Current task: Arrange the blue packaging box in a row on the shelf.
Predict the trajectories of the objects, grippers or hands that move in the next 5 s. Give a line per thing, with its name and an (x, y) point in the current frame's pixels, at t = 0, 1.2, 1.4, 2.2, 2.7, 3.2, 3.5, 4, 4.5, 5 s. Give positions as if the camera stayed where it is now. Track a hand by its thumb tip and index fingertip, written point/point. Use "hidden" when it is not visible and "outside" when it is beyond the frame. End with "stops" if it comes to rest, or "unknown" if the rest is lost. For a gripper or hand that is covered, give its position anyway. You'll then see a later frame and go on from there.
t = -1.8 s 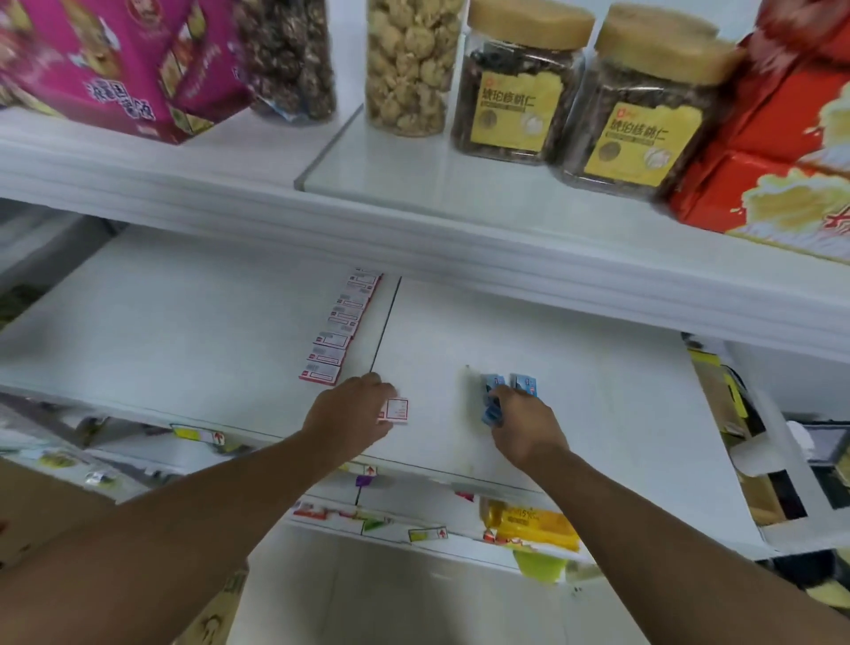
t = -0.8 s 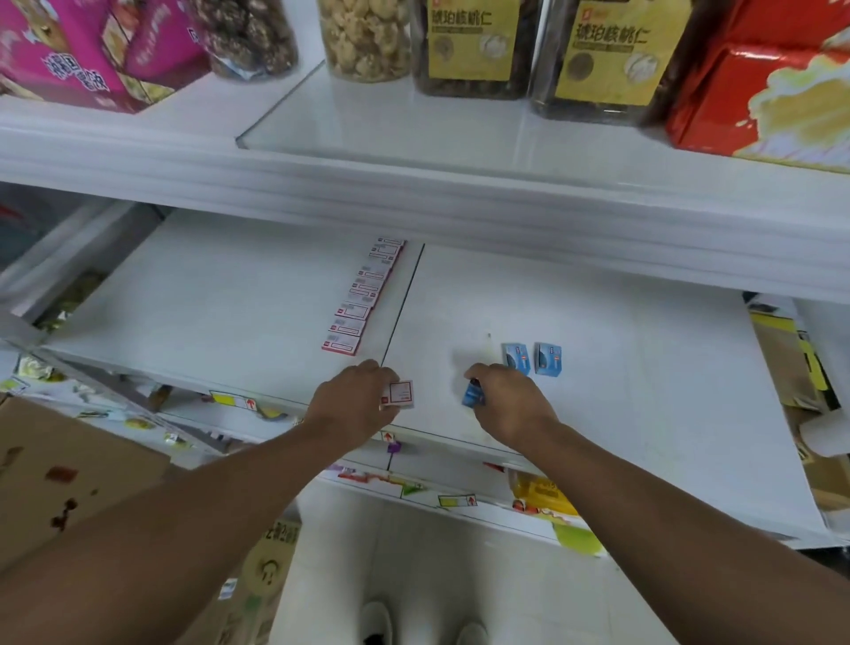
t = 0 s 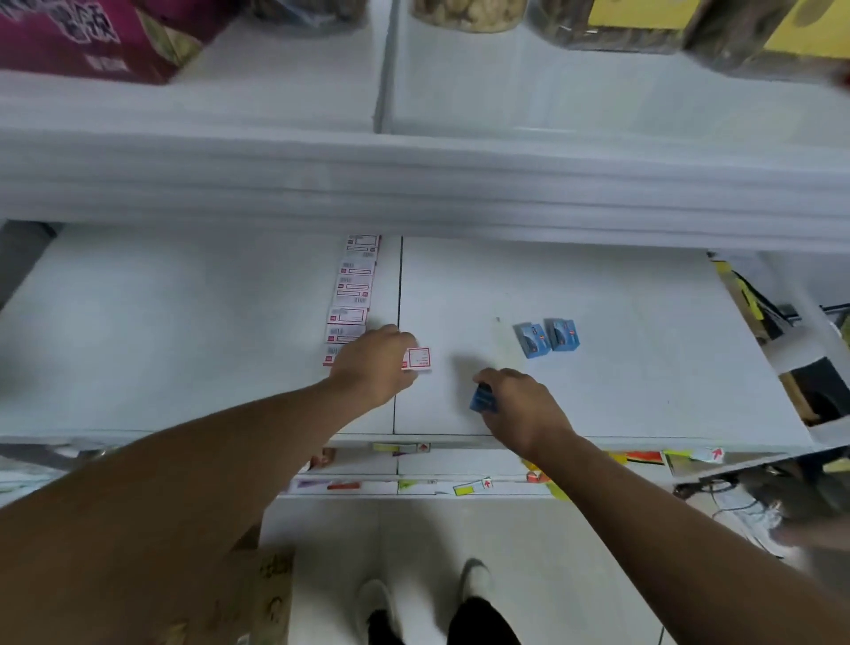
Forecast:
small white and red box: (416, 358) (424, 336) (424, 336) (424, 336) (425, 312) stops
small blue box: (483, 398) (425, 385) (430, 384) (426, 364) (426, 335) stops
left hand: (417, 367)/(418, 342) (386, 398)/(386, 366) (390, 403)/(388, 372) (394, 355)/(415, 353) (404, 316)/(429, 321) (415, 339)/(404, 319) (404, 349)/(400, 316) (449, 358)/(438, 330) (574, 429)/(544, 402) (606, 465)/(574, 431)
right hand: (493, 408)/(482, 387) (433, 394)/(416, 365) (434, 396)/(424, 365) (451, 359)/(437, 354) (455, 323)/(434, 327) (437, 347)/(435, 333) (445, 360)/(450, 342) (529, 372)/(530, 347) (632, 438)/(621, 400) (671, 489)/(659, 432)

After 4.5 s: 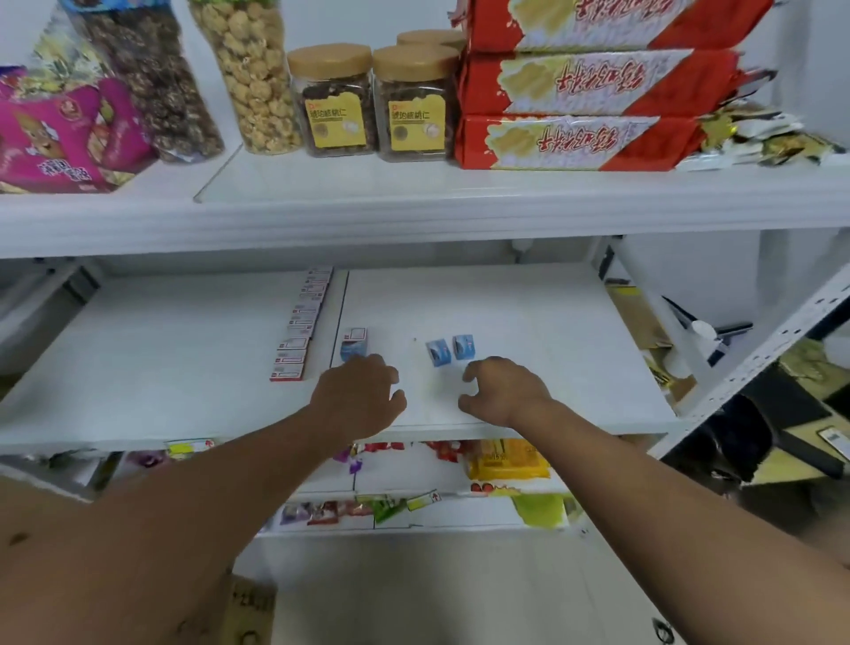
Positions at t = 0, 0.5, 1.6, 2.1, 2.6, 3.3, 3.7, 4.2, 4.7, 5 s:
small blue box: (438, 352) (438, 352) (438, 352) (438, 352) (438, 352) (438, 352) (443, 347) (433, 361) (413, 392) (367, 437)
small blue box: (464, 347) (464, 347) (464, 347) (464, 347) (464, 347) (464, 347) (465, 352) (473, 363) (448, 375) (405, 400)
left hand: (406, 387)/(397, 375) (416, 404)/(409, 390) (476, 463)/(457, 444) (477, 443)/(458, 429) (460, 400)/(446, 395) (459, 371)/(441, 360) (456, 349)/(428, 335) (440, 365)/(422, 361) (420, 405)/(405, 392) (375, 456)/(357, 438)
right hand: (459, 396)/(463, 374) (468, 421)/(473, 388) (559, 462)/(546, 425) (545, 445)/(531, 413) (526, 408)/(515, 384) (503, 365)/(489, 349) (483, 350)/(458, 337) (487, 365)/(469, 357) (465, 379)/(448, 366) (426, 406)/(397, 391)

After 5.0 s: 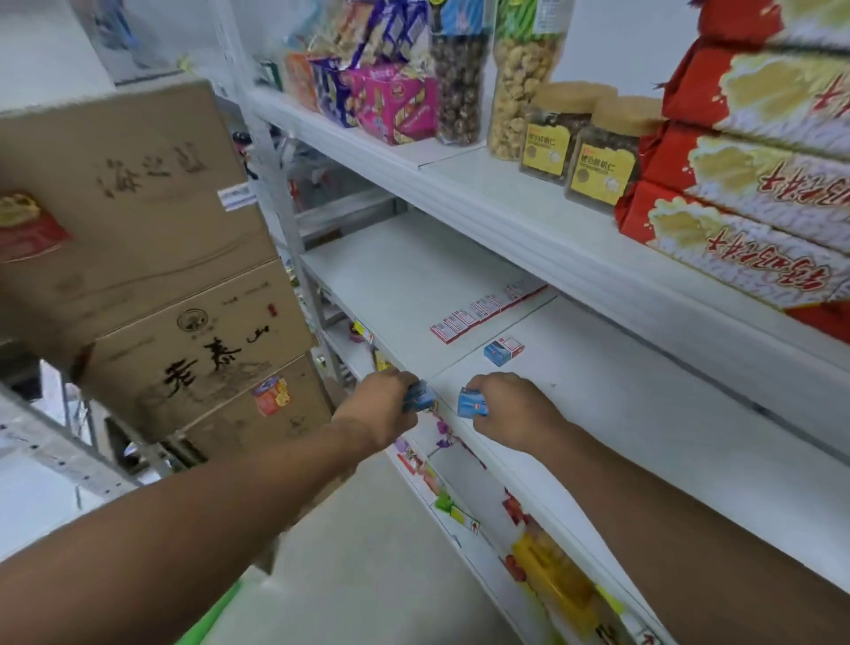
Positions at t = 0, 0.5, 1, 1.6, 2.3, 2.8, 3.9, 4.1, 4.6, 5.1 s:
small blue box: (418, 396) (339, 403) (359, 372) (404, 339) (461, 347) (474, 359) (468, 350) (468, 350) (472, 346) (486, 340)
small blue box: (471, 403) (408, 415) (412, 390) (443, 366) (466, 389) (468, 392) (454, 367) (454, 367) (461, 358) (477, 351)
left hand: (410, 411)/(413, 391) (330, 419)/(339, 393) (351, 384)/(353, 376) (399, 348)/(405, 338) (458, 353)/(474, 343) (469, 365)/(489, 355) (428, 366)/(438, 363) (440, 356)/(451, 361) (452, 342)/(464, 349) (473, 328)/(490, 342)
right hand: (477, 419)/(469, 390) (407, 431)/(410, 404) (412, 404)/(417, 384) (445, 374)/(448, 365) (462, 398)/(470, 388) (466, 402)/(474, 391) (458, 385)/(475, 383) (463, 379)/(474, 376) (478, 363)/(478, 364) (496, 349)/(493, 349)

